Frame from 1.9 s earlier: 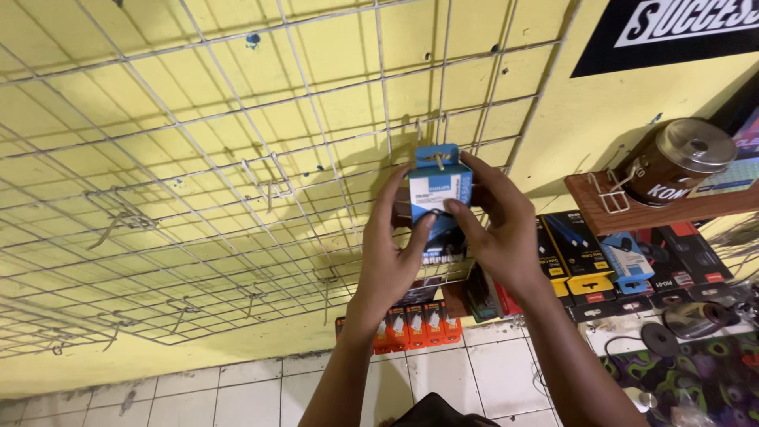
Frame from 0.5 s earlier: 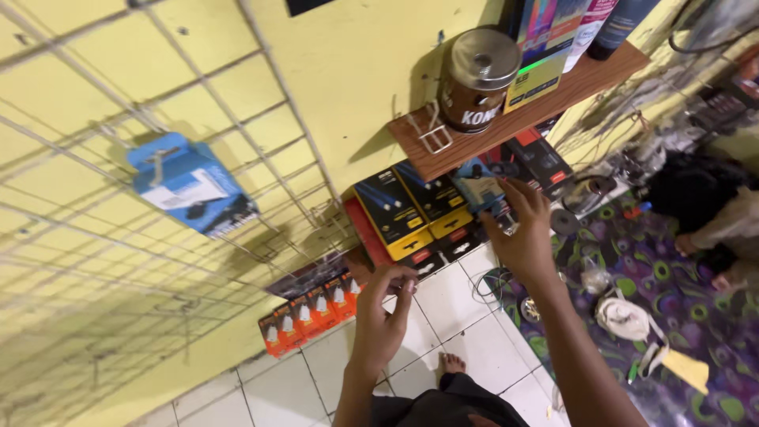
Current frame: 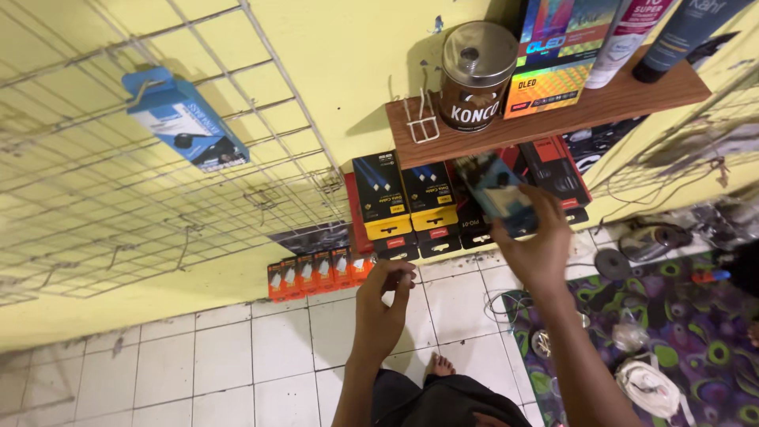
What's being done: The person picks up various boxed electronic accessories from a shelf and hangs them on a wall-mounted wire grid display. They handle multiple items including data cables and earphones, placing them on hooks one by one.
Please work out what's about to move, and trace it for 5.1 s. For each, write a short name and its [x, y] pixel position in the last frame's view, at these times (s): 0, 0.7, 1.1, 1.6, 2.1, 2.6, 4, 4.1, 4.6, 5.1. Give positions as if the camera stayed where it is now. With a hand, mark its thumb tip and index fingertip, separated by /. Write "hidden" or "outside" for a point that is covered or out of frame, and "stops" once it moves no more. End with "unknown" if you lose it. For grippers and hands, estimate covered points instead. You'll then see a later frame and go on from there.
blue earphone box: [500, 196] [397, 289] [263, 276] [99, 186] [129, 149] [177, 126] [172, 135] stops
black and yellow data cable box: [429, 193] [429, 193] [429, 193] [429, 193] [429, 193] [429, 193] [469, 196] [498, 212] [336, 253] outside
left hand: [407, 278]/[409, 270] [394, 304]/[370, 254] [294, 298]/[250, 246] [174, 221]/[123, 158] [180, 183]/[144, 124] [217, 175]/[189, 154] [427, 242]/[419, 199] [429, 247]/[419, 199] [314, 280]/[263, 220] outside
right hand: [500, 221]/[519, 189] [431, 269]/[428, 215] [304, 268]/[299, 222] [202, 187]/[187, 126] [200, 147]/[195, 85] [211, 147]/[208, 98] [482, 192]/[501, 161] [511, 210]/[541, 165] [340, 260]/[356, 181] outside

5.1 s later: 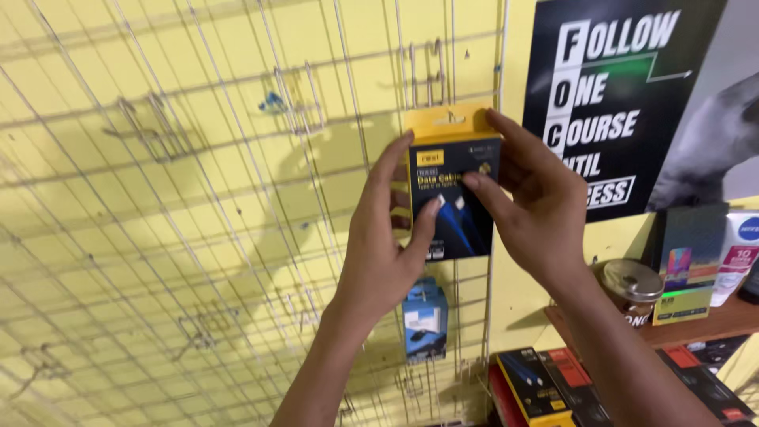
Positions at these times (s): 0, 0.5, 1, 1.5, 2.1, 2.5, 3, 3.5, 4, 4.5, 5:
black and yellow data cable box: [452, 186] [427, 133] [422, 128] hidden hidden hidden [432, 183] stops
black and yellow data cable box: [533, 385] [533, 385] [533, 385] [533, 385] [547, 393] [573, 411] [577, 393] [481, 138] [427, 103] [426, 114] [420, 103]
left hand: [437, 204]/[408, 135] [418, 149]/[383, 83] [413, 141]/[378, 84] [538, 357]/[510, 304] outside/[530, 398] outside [563, 418]/[512, 348] [474, 167]/[434, 77] [416, 126]/[374, 46] [414, 135]/[376, 61] [412, 140]/[371, 73]
right hand: [468, 177]/[490, 113] [442, 120]/[453, 63] [433, 125]/[449, 64] [579, 352]/[572, 326] outside/[577, 390] outside/[593, 378] [579, 386]/[594, 308] [485, 133]/[531, 33] [428, 93]/[445, 18] [426, 101]/[439, 27] [416, 125]/[462, 35]

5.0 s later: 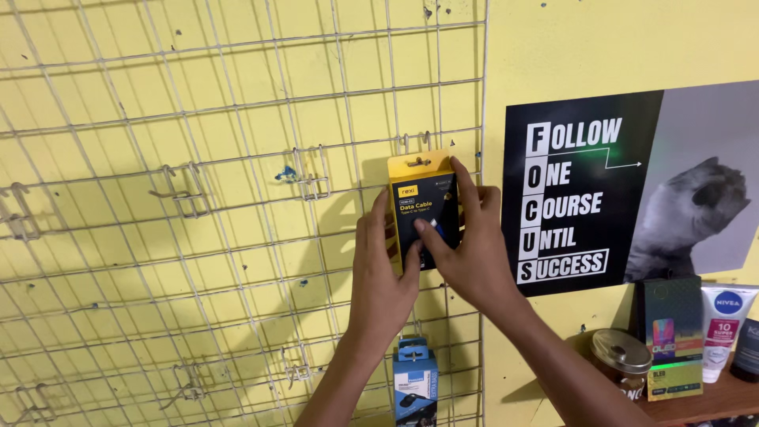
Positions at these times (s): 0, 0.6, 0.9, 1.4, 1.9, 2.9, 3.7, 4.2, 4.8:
black and yellow data cable box: [425, 211] [432, 273] [432, 273] [432, 273] [432, 273] [432, 273] [432, 273] hidden hidden
black Pioneer box with orange patch: outside outside outside outside outside outside [319, 401] [325, 410] [325, 410]
left hand: [417, 241]/[384, 187] outside outside outside outside outside outside/[305, 400] outside outside
right hand: [421, 228]/[459, 160] outside outside outside outside outside/[338, 420] outside/[339, 381] outside outside

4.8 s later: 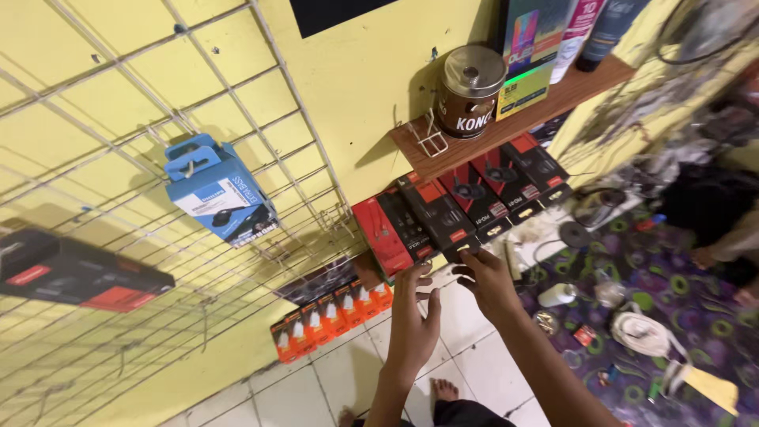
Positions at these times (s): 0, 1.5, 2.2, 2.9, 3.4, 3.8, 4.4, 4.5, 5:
black Pioneer box with orange patch: [440, 213] [89, 331] [82, 258] [98, 271] stops
black and red PIO-01 box: [478, 198] [478, 198] [478, 198] [478, 198] [478, 198] [470, 189] [378, 330] [354, 342] [107, 387]
left hand: [436, 293]/[429, 270] [122, 354]/[21, 315] [117, 296]/[24, 262] [335, 317]/[313, 278] [499, 256]/[473, 222] [502, 262]/[471, 225] [409, 333]/[381, 333] [372, 358]/[352, 348] [70, 418]/[13, 387]
right hand: [466, 257]/[459, 256] [111, 331]/[74, 264] [136, 261]/[118, 218] [392, 276]/[393, 245] [502, 249]/[501, 213] [498, 223]/[494, 214] [422, 345]/[421, 324] [383, 361]/[375, 336] [88, 402]/[37, 363]

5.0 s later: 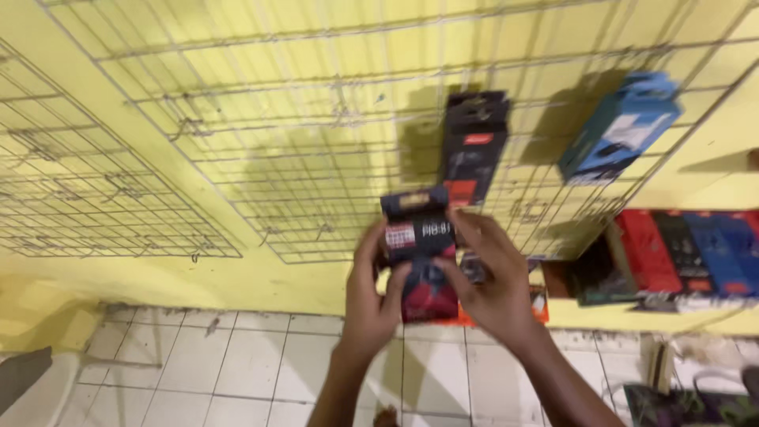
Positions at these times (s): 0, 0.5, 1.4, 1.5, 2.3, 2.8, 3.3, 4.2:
black and red PIO-01 box: [421, 255] [344, 188] [362, 170] stops
black and red PIO-01 box: outside outside outside outside outside outside [739, 381] [350, 174]
left hand: [406, 263]/[383, 218] [316, 188]/[293, 138] [351, 234]/[330, 210] [375, 269]/[369, 259] [735, 355]/[733, 347] [728, 343]/[730, 339] [710, 389]/[692, 333] [342, 184]/[312, 130]
right hand: [437, 258]/[447, 209] [343, 189]/[349, 136] [390, 259]/[406, 210] [437, 285]/[446, 251] outside outside outside/[747, 316] [374, 184]/[386, 130]

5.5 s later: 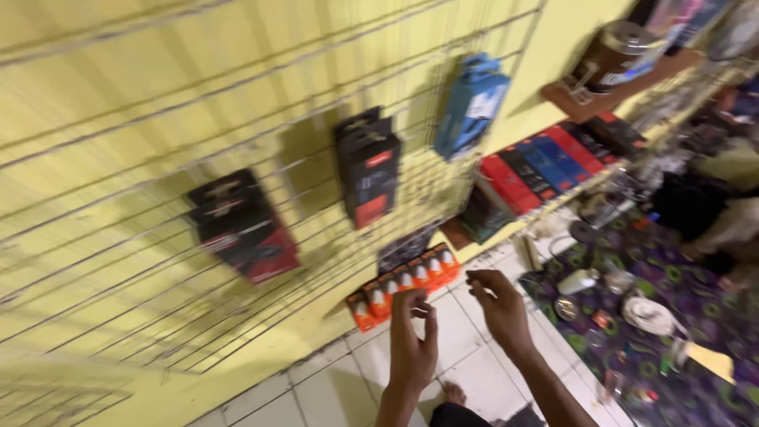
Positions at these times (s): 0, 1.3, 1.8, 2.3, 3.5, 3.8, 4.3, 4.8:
black Pioneer box with orange patch: [619, 135] [602, 131] [554, 193] [439, 348] [249, 229] stops
left hand: [432, 310]/[424, 292] [586, 217]/[583, 209] [514, 242]/[516, 233] [448, 347]/[414, 311] [212, 251]/[127, 222] [225, 262]/[137, 235] [396, 303]/[393, 288] [548, 229]/[538, 216]
right hand: [475, 284]/[470, 273] [628, 153]/[635, 152] [614, 197]/[618, 187] [433, 299]/[432, 291] [233, 241]/[225, 187] [247, 250]/[243, 192] [424, 269]/[427, 240] [586, 222]/[578, 217]

